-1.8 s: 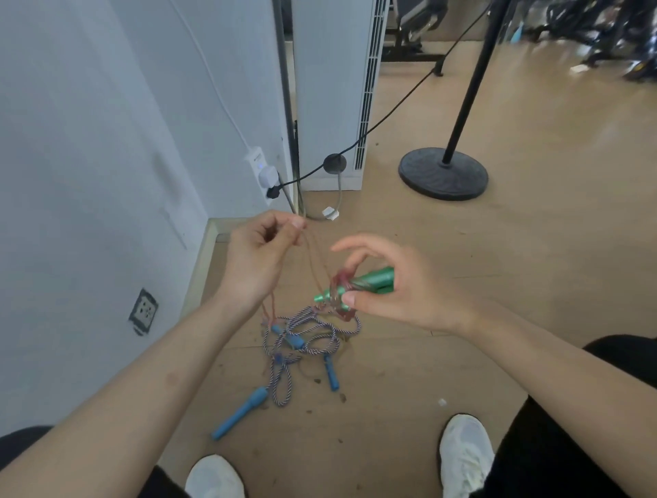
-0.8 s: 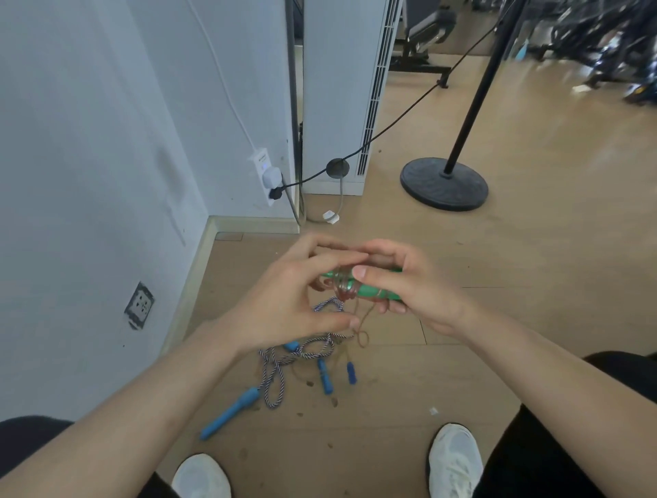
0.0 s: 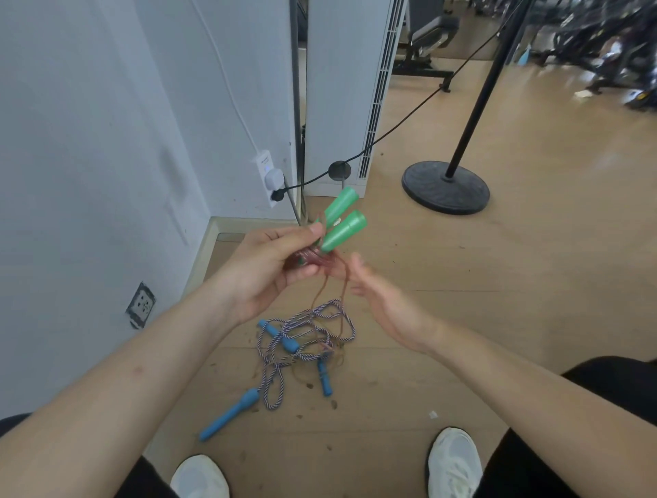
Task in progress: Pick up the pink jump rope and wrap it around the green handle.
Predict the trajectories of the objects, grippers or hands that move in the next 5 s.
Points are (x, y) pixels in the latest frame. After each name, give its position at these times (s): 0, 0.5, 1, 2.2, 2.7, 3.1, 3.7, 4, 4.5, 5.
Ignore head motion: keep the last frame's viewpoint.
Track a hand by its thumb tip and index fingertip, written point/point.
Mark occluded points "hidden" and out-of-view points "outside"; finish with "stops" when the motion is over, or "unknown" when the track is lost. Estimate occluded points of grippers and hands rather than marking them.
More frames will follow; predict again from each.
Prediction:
pink jump rope with green handles: (328, 234) (296, 238) (336, 303) (280, 220) (327, 286) (345, 308) (325, 262) (291, 238) (270, 225) (293, 258)
yellow jump rope with blue handles: (325, 372) (325, 372) (325, 372) (325, 372) (325, 372) (325, 372) (325, 372) (325, 372) (325, 372) (338, 349)
left hand: (320, 229)/(330, 243) (291, 238)/(292, 235) (334, 307)/(343, 286) (274, 212)/(278, 228) (331, 291)/(329, 275) (341, 293)/(356, 289) (323, 257)/(336, 246) (289, 224)/(306, 235) (267, 208)/(284, 221) (292, 244)/(298, 250)
right hand: (351, 254)/(315, 256) (338, 313)/(334, 317) (360, 290)/(361, 291) (359, 297)/(357, 301) (364, 270)/(356, 270) (369, 259)/(362, 262) (355, 269)/(347, 288) (348, 285)/(334, 299) (341, 293)/(338, 291) (344, 282)/(342, 283)

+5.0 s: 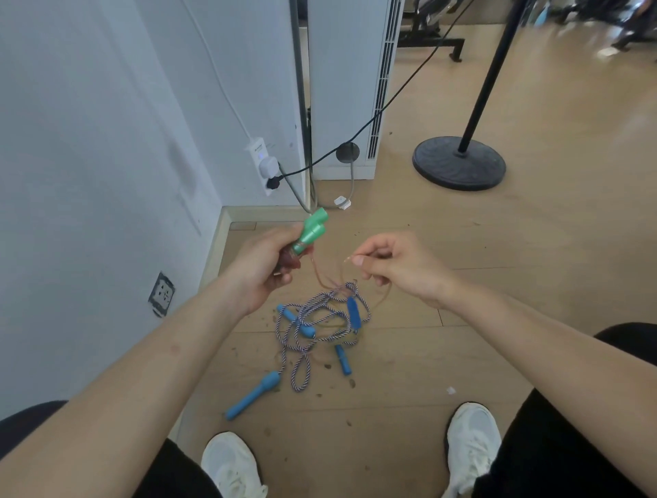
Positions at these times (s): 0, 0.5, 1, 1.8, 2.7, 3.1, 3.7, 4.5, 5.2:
pink jump rope with green handles: (304, 240) (310, 255) (316, 254) (319, 243) (352, 272) (353, 266) (349, 268) (355, 252) (355, 259)
yellow jump rope with blue handles: (351, 323) (356, 299) (360, 357) stops
left hand: (302, 226)/(308, 232) (309, 243)/(309, 250) (318, 242)/(321, 247) (327, 243)/(319, 229) (362, 280)/(361, 258) (351, 259)/(348, 259) (336, 240)/(345, 240) (324, 235)/(314, 233) (336, 242)/(327, 237)
right hand: (355, 261)/(354, 263) (384, 213)/(373, 217) (377, 241)/(373, 235) (339, 281)/(344, 279) (359, 237)/(356, 255) (355, 249)/(334, 253) (345, 250)/(327, 240) (355, 253)/(343, 231) (349, 242)/(342, 228)

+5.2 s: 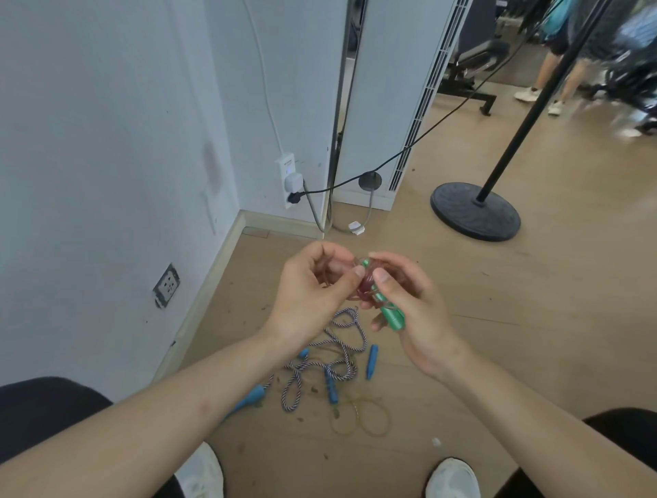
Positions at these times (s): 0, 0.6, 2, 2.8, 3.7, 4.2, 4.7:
pink jump rope with green handles: (375, 293) (406, 272) (378, 296) (384, 290) (377, 287) (373, 286) (381, 281)
left hand: (358, 272)/(350, 265) (357, 255)/(354, 271) (360, 279)/(362, 264) (366, 281)/(353, 254) (359, 272)/(357, 256) (352, 281)/(354, 262) (361, 278)/(353, 268)
right hand: (373, 275)/(367, 259) (414, 246)/(381, 244) (375, 277)/(362, 257) (377, 265)/(367, 262) (374, 271)/(371, 262) (368, 278)/(367, 264) (356, 296)/(366, 263)

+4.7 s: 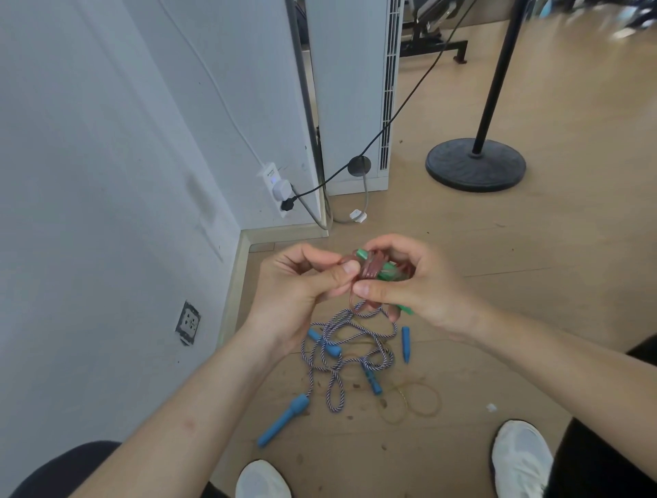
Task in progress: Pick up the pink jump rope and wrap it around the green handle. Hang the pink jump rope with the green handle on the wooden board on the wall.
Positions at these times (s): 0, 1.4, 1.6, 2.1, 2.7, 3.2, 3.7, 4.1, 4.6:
pink jump rope with green handles: (376, 269) (362, 288) (364, 291) (360, 296) (330, 295) (278, 256) (65, 113) outside hidden
left hand: (353, 272)/(343, 264) (324, 254)/(328, 252) (323, 250)/(325, 248) (329, 256)/(335, 258) (315, 245)/(317, 236) (248, 212)/(245, 187) outside unknown
right hand: (356, 290)/(359, 254) (350, 301)/(338, 262) (351, 315)/(342, 279) (350, 311)/(342, 284) (332, 257)/(328, 247) (267, 202)/(259, 201) outside unknown

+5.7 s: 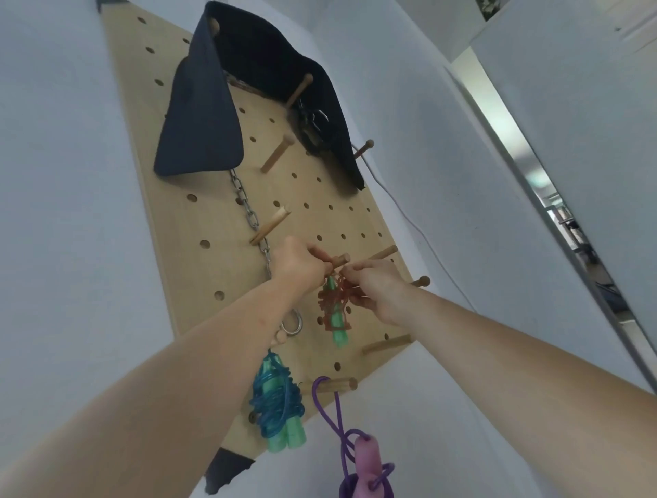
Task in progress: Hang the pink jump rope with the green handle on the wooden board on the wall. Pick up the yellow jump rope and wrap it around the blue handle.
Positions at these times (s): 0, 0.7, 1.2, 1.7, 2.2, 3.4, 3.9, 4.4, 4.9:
pink jump rope with green handles: (336, 307) (347, 297) (347, 297) hidden hidden hidden hidden hidden hidden
left hand: (330, 265)/(329, 262) (397, 403)/(408, 384) outside unknown
right hand: (345, 273)/(342, 275) (453, 360)/(448, 360) outside unknown

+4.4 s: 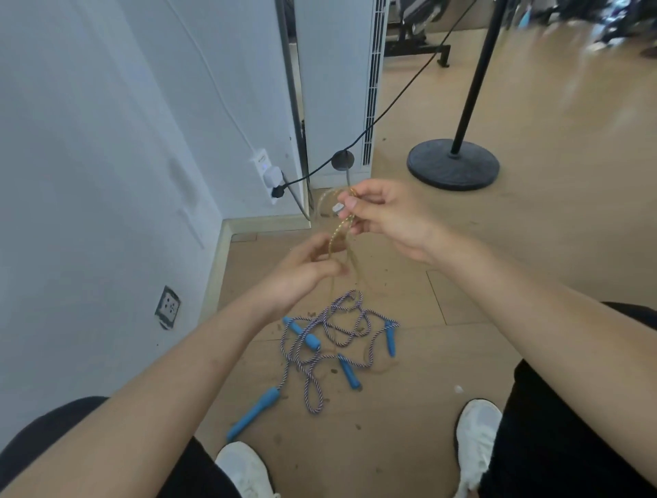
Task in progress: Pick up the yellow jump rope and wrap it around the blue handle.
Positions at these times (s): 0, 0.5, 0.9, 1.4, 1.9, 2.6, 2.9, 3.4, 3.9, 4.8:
yellow jump rope with blue handles: (347, 252) (345, 246) (327, 260) (320, 241) (416, 290) (372, 241) (370, 253) (375, 264) (365, 268) (365, 200)
left hand: (350, 271)/(355, 241) (320, 275)/(320, 292) (302, 212)/(313, 224) (242, 178)/(259, 183) (275, 198)/(282, 199) (211, 171)/(233, 182) (203, 187)/(225, 193) (253, 219)/(259, 218) (326, 256)/(333, 256) (298, 217)/(305, 218)
right hand: (347, 202)/(342, 203) (414, 170)/(411, 169) (377, 198)/(373, 201) (334, 279)/(329, 283) (344, 234)/(337, 243) (356, 248)/(364, 253) (357, 256)/(362, 269) (355, 262)/(342, 267) (352, 265)/(344, 274) (362, 209)/(344, 208)

